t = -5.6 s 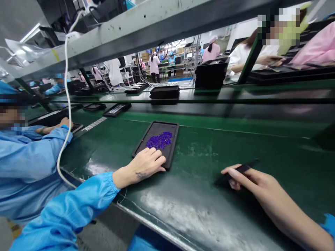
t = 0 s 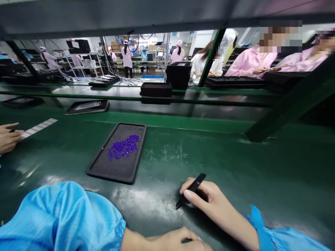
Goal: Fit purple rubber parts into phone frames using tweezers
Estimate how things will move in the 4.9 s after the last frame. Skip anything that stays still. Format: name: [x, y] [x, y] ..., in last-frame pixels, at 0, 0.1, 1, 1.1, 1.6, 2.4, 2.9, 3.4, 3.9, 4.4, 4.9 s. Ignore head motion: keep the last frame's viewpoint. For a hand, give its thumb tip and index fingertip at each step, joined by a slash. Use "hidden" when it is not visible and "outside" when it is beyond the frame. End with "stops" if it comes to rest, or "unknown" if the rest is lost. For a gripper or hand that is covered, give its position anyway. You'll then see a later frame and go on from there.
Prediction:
right hand: [181, 187]/[184, 198] [181, 187]/[183, 197] [182, 188]/[180, 189] [182, 188]/[181, 192] stops

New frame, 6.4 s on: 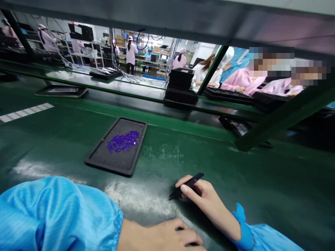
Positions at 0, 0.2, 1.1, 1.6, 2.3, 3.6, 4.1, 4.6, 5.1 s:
black tweezers: [186, 186] [186, 186] [186, 186] [187, 186] [186, 186] [186, 186] [204, 181] outside hidden
black phone carrier tray: [240, 130] [240, 130] [240, 130] [240, 130] [240, 130] [240, 130] [240, 130] [240, 130] [259, 136]
silver phone frame with blue strips: [241, 128] [241, 128] [241, 128] [241, 128] [241, 128] [241, 128] [241, 128] [241, 128] [265, 137]
right hand: [180, 184]/[177, 190] [179, 183]/[177, 189] [179, 183]/[176, 189] [179, 182]/[176, 189] [178, 183]/[176, 189] [178, 183]/[176, 190] [199, 177]/[191, 180] outside outside/[203, 248]

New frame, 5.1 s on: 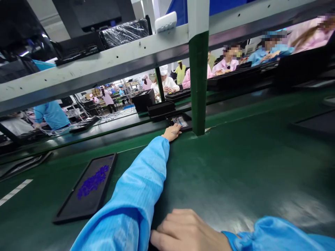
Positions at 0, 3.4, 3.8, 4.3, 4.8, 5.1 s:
black tweezers: hidden hidden [151, 165] [152, 163] [146, 173] [141, 180]
black phone carrier tray: [181, 122] [142, 215] stops
silver phone frame with blue strips: [180, 121] [134, 213] stops
left hand: [181, 134]/[180, 129] [100, 179]/[100, 181] [115, 177]/[123, 180] [114, 175]/[122, 178] [119, 184]/[126, 191] [123, 187]/[127, 198]

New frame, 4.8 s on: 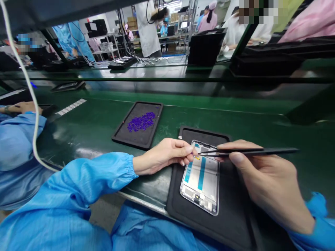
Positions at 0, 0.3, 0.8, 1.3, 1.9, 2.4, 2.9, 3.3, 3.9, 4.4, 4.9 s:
black tweezers: [247, 152] [243, 158] [238, 157] [240, 156] [225, 129] [225, 137] [222, 138] [222, 139] [224, 140] [221, 139] [221, 142]
left hand: [199, 147]/[196, 155] [208, 153]/[196, 161] [211, 154]/[196, 161] [205, 149]/[200, 157] [193, 200]/[192, 199] [198, 203]/[190, 205] [201, 201]/[196, 206] [201, 200]/[195, 206] [200, 199]/[196, 205] [202, 196]/[193, 205] [202, 196]/[194, 204]
right hand: [225, 148]/[217, 148] [220, 154]/[212, 154] [219, 153]/[210, 154] [221, 152]/[214, 153] [212, 128]/[213, 132] [212, 135]/[211, 138] [208, 138]/[206, 140] [208, 138]/[206, 140] [208, 139]/[205, 139] [207, 139]/[205, 141] [208, 141]/[204, 142]

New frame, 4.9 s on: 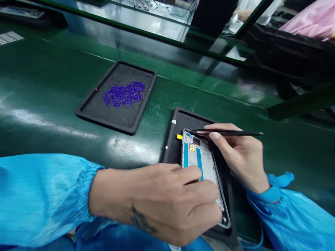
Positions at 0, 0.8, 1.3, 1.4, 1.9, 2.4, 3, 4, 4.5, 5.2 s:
black tweezers: [227, 132] [228, 133] [229, 133] [228, 133] [236, 129] [278, 119] outside [240, 141] [215, 134] [213, 140]
black phone carrier tray: [200, 173] [200, 173] [200, 173] [200, 173] [200, 173] [201, 176] [189, 97] [173, 59] stops
silver phone frame with blue strips: [203, 174] [203, 175] [203, 175] [203, 174] [198, 174] [194, 169] [185, 94] [172, 59] stops
left hand: [213, 213]/[191, 211] [202, 210]/[192, 211] [202, 211]/[193, 212] [202, 211]/[193, 212] [194, 211]/[184, 211] [196, 238]/[184, 219] [181, 120]/[179, 112] [181, 194]/[192, 176] [208, 240]/[221, 218] [214, 248]/[222, 222]
right hand: [210, 130]/[203, 129] [211, 130]/[205, 129] [212, 130]/[205, 129] [212, 130]/[205, 129] [218, 125]/[212, 123] [263, 111]/[245, 112] [320, 161]/[276, 142] [236, 135]/[216, 134] [204, 131]/[199, 132] [198, 138]/[192, 139]

